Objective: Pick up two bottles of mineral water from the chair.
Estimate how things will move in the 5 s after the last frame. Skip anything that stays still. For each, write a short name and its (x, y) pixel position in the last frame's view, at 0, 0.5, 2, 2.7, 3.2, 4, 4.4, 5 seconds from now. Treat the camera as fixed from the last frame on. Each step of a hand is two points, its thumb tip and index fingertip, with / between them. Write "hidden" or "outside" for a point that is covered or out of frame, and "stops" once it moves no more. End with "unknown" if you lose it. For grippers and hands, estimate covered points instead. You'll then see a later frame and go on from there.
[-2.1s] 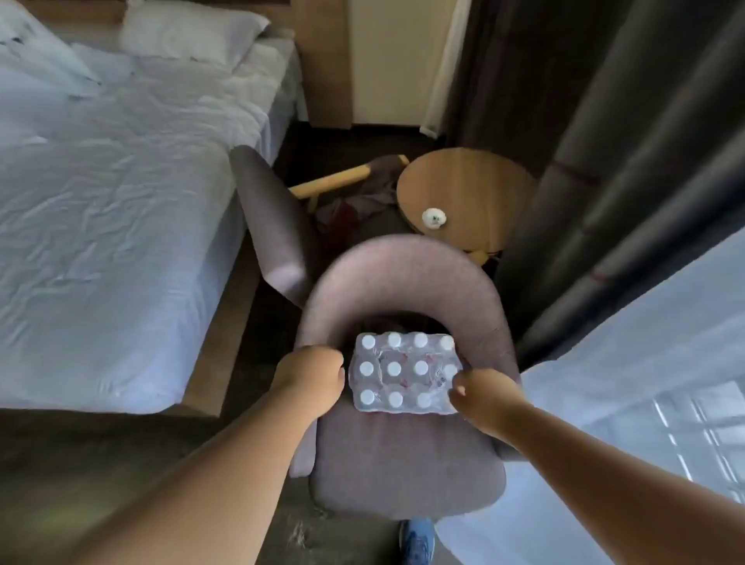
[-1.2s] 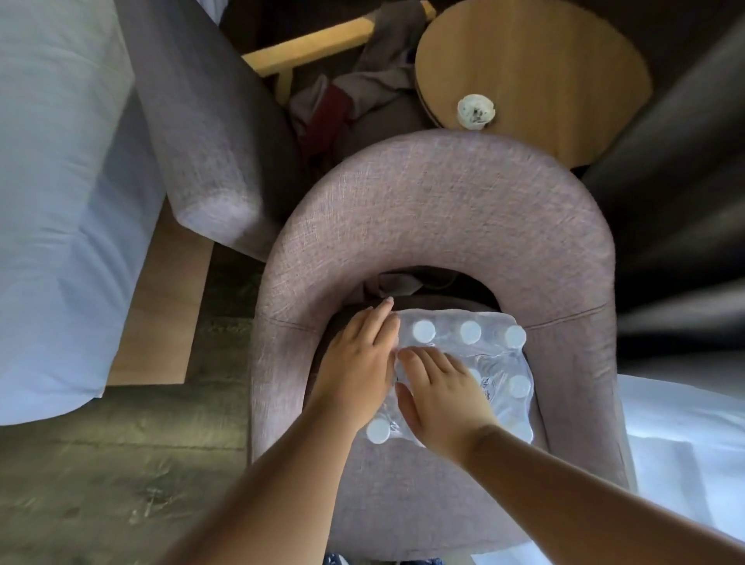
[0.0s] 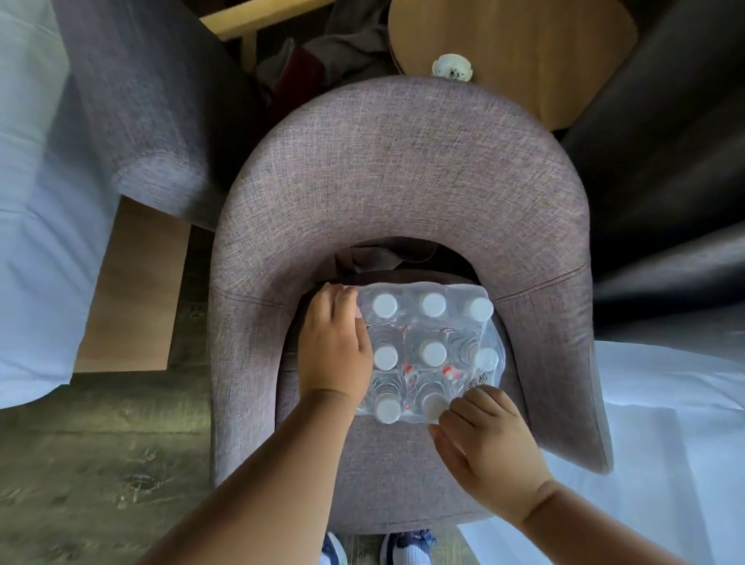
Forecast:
clear water bottle with red and white label: (387, 360) hidden (393, 286) (370, 323) (370, 327) (373, 339) (370, 341) (368, 332)
clear water bottle with red and white label: (433, 356) (433, 356) (433, 356) hidden hidden (435, 315) (422, 325) (424, 322)
clear plastic wrap of the bottle pack: (424, 353) (423, 350) (411, 365) stops
left hand: (350, 313)/(350, 296) (350, 316)/(350, 296) (391, 319)/(346, 263) (397, 360)/(380, 321) (405, 367)/(387, 318) (409, 372)/(381, 325) (404, 367)/(390, 322) (400, 355)/(393, 313)
right hand: (438, 419)/(454, 432) (379, 383)/(386, 354) (391, 212)/(413, 216) (423, 321)/(424, 336) (439, 366)/(420, 319) (441, 242)/(438, 239) (449, 230)/(443, 287) (402, 351)/(410, 346)

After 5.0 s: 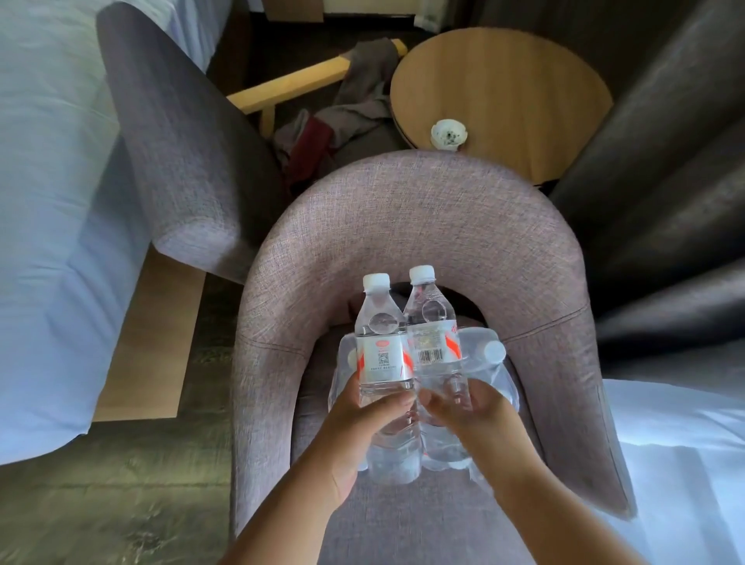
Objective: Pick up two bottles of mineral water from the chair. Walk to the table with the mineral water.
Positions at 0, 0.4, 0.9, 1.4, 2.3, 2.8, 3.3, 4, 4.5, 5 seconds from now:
clear water bottle with red and white label: (385, 377) (385, 376) (462, 267) hidden hidden hidden hidden hidden hidden hidden
clear water bottle with red and white label: (436, 366) (436, 365) outside hidden hidden hidden hidden hidden hidden hidden
left hand: (417, 399)/(408, 359) (416, 399)/(406, 360) (657, 365)/(552, 237) unknown
right hand: (418, 395)/(425, 390) (415, 385)/(409, 371) outside/(573, 308) unknown

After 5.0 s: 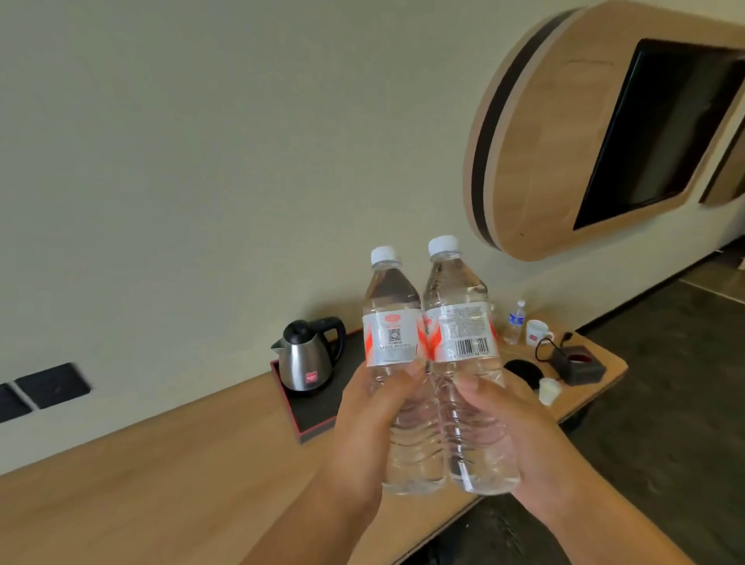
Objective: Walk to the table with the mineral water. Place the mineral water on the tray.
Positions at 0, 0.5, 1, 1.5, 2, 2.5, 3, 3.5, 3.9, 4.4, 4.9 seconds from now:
clear water bottle with red and white label: (399, 369) (427, 275) (430, 262) (393, 320) (385, 410) (384, 413) (391, 402) (397, 409) (396, 410) (394, 406) (388, 329)
clear water bottle with red and white label: (463, 365) (467, 261) (457, 251) (422, 309) (410, 393) (413, 402) (419, 386) (420, 395) (417, 395) (415, 390) (408, 318)
left hand: (424, 373)/(430, 355) (439, 270)/(445, 267) (422, 252)/(427, 254) (411, 337)/(395, 322) (402, 428)/(388, 410) (402, 429)/(389, 417) (397, 405)/(360, 373) (394, 386)/(380, 385) (394, 385)/(380, 384) (396, 381)/(382, 381) (388, 303)/(377, 308)
right hand: (452, 382)/(441, 354) (474, 267)/(434, 278) (463, 249)/(425, 253) (427, 339)/(403, 313) (420, 420)/(397, 395) (419, 431)/(401, 405) (422, 397)/(402, 349) (410, 373)/(407, 371) (408, 377)/(404, 376) (411, 374)/(413, 371) (398, 303)/(396, 301)

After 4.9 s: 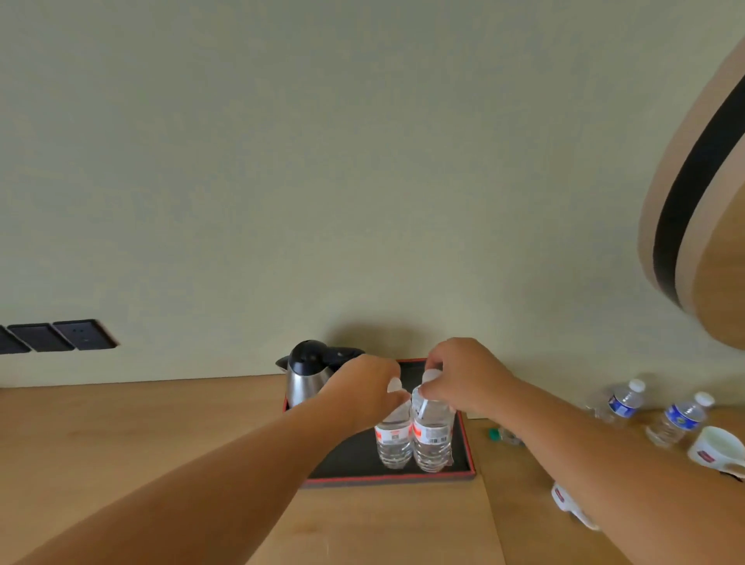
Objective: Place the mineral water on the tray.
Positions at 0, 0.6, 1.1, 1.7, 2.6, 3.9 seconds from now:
clear water bottle with red and white label: (393, 426) (412, 353) (410, 345) stops
clear water bottle with red and white label: (432, 423) (441, 351) (435, 341) stops
left hand: (408, 386)/(394, 381) (415, 326)/(407, 323) (416, 315)/(407, 313) (415, 328)/(409, 317) (410, 321)/(401, 318) (412, 319)/(410, 322)
right hand: (426, 391)/(427, 383) (438, 331)/(439, 327) (436, 320)/(434, 320) (431, 320)/(433, 316) (433, 315)/(437, 315) (443, 321)/(437, 324)

